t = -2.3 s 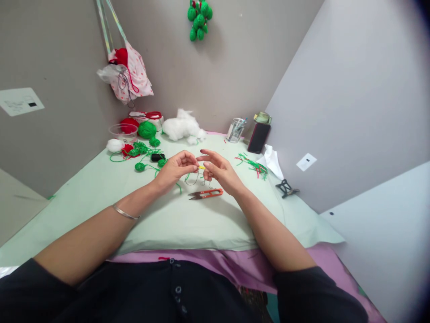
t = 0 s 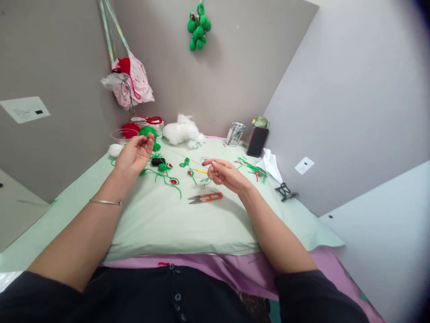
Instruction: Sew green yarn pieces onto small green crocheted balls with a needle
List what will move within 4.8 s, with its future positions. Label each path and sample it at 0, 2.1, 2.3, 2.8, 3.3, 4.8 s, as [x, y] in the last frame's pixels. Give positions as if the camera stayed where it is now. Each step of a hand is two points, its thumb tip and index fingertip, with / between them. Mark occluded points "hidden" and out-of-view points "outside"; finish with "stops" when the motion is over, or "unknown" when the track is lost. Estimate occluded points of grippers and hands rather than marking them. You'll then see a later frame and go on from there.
thin black thread: [180, 155] [184, 147] [184, 148] [188, 152] [175, 168] hidden
left hand: [147, 138]/[141, 137] [107, 135]/[102, 133] [108, 136]/[103, 134] [99, 136]/[94, 134] [131, 135]/[128, 134] [202, 168]/[202, 174]
right hand: [213, 162]/[204, 166] [258, 147]/[260, 147] [261, 148]/[262, 149] [270, 150]/[273, 156] [217, 189]/[215, 191] [197, 172]/[198, 176]

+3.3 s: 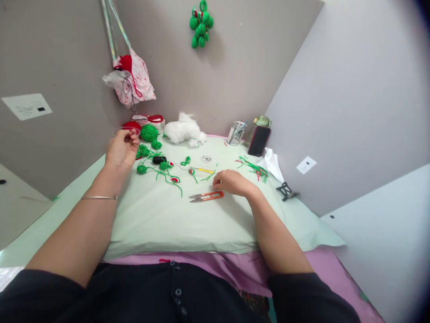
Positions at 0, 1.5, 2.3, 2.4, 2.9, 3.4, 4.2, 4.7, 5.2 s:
thin black thread: [176, 166] hidden [201, 170] stops
left hand: [133, 133]/[129, 132] [203, 167]/[203, 172] [203, 171]/[201, 181] [197, 162]/[199, 171] [188, 160]/[184, 170] [197, 164]/[202, 165] [201, 173]/[206, 161] stops
right hand: [217, 187]/[216, 190] [198, 171]/[199, 175] [203, 166]/[203, 167] [205, 164]/[205, 165] [208, 163]/[206, 160] [206, 162]/[206, 165] [203, 165]/[201, 168] stops

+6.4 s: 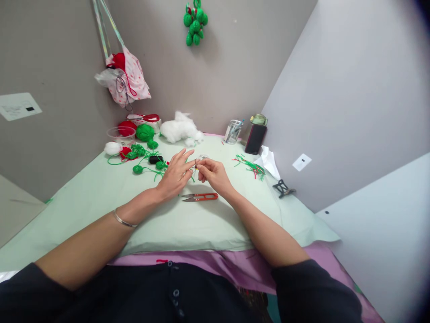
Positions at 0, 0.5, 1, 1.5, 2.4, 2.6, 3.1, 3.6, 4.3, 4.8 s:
thin black thread: [194, 166] [192, 166] [193, 166] [192, 152] [202, 158] [206, 151] [207, 136] [205, 124] [203, 115] [196, 108]
sewing needle: [196, 162] [195, 164] [194, 165] [211, 155] [223, 149] [232, 145] [240, 94] [224, 55] [224, 41] [212, 27]
left hand: [193, 170]/[200, 162] [187, 165]/[192, 164] [193, 165]/[192, 168] [171, 150]/[166, 151] [177, 157]/[172, 157] [177, 157]/[172, 156] [189, 166]/[185, 164] [190, 165]/[188, 167] [192, 166]/[191, 168] [189, 162]/[187, 162]
right hand: [197, 165]/[196, 168] [197, 166]/[196, 169] [195, 169]/[193, 171] [213, 157]/[212, 158] [229, 149]/[232, 151] [237, 141]/[239, 144] [232, 94]/[235, 104] [219, 51]/[225, 69] [221, 30]/[224, 52] [208, 14]/[212, 37]

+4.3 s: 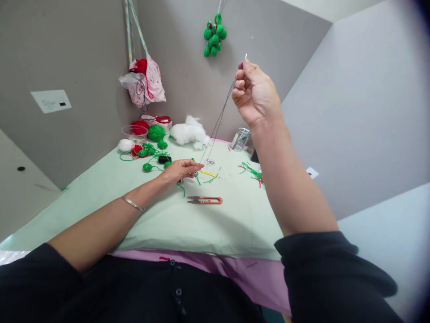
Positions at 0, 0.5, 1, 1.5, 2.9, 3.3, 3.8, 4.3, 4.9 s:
thin black thread: [219, 121] [213, 115] [213, 112] [222, 116] [225, 123] [225, 121] [229, 149] [228, 157] [225, 187]
sewing needle: [246, 57] [237, 45] [240, 42] [260, 47] [264, 61] [266, 57] [267, 95] [257, 106] [238, 170]
left hand: [202, 168]/[200, 170] [199, 165]/[196, 165] [199, 163]/[200, 166] [197, 161]/[197, 166] [196, 161]/[195, 166] [196, 161]/[198, 166] [197, 161]/[196, 169] [195, 162]/[187, 168] [200, 173]/[197, 171]
right hand: [244, 48]/[245, 67] [235, 35]/[236, 54] [238, 40]/[239, 51] [254, 49]/[255, 59] [261, 56]/[262, 68] [260, 58]/[260, 67] [265, 96]/[262, 107] [257, 108]/[256, 116] [239, 173]/[239, 176]

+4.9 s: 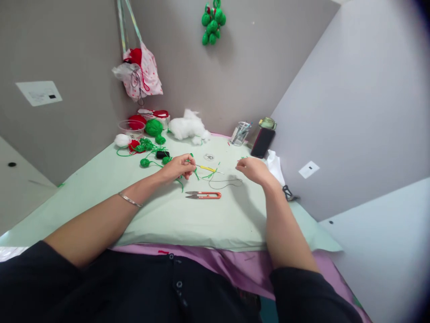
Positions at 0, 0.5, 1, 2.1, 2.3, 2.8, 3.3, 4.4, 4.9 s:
thin black thread: [223, 182] [216, 184] [215, 177] [209, 177] [209, 176] [204, 172] [200, 168] [202, 174] [203, 173]
left hand: [198, 168]/[195, 166] [201, 168]/[198, 169] [203, 172]/[200, 172] [203, 171]/[203, 167] [205, 175]/[202, 175] [202, 169]/[200, 170] [200, 168]/[197, 170] [203, 172]/[200, 174] [204, 175]/[201, 177]
right hand: [238, 168]/[238, 171] [218, 174]/[215, 175] [211, 160]/[213, 163] [207, 166]/[202, 161] [206, 166]/[201, 162] [203, 168]/[199, 166] [203, 171]/[203, 177] [203, 177]/[205, 184] [206, 174]/[206, 180]

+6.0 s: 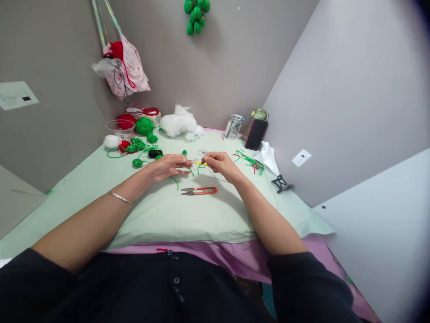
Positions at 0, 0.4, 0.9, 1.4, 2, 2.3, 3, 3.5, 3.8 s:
left hand: [188, 160]/[186, 164] [187, 157]/[186, 163] [193, 162]/[192, 163] [195, 166]/[190, 166] [187, 155]/[181, 153] [194, 165]/[191, 167] [195, 167]/[195, 169] [196, 167]/[190, 165] [190, 157]/[183, 154]
right hand: [203, 158]/[202, 164] [200, 161]/[199, 166] [189, 172]/[185, 174] [198, 164]/[197, 170] [199, 162]/[197, 168] [205, 156]/[203, 162] [197, 165]/[195, 171] [194, 167]/[194, 174] [199, 162]/[196, 167]

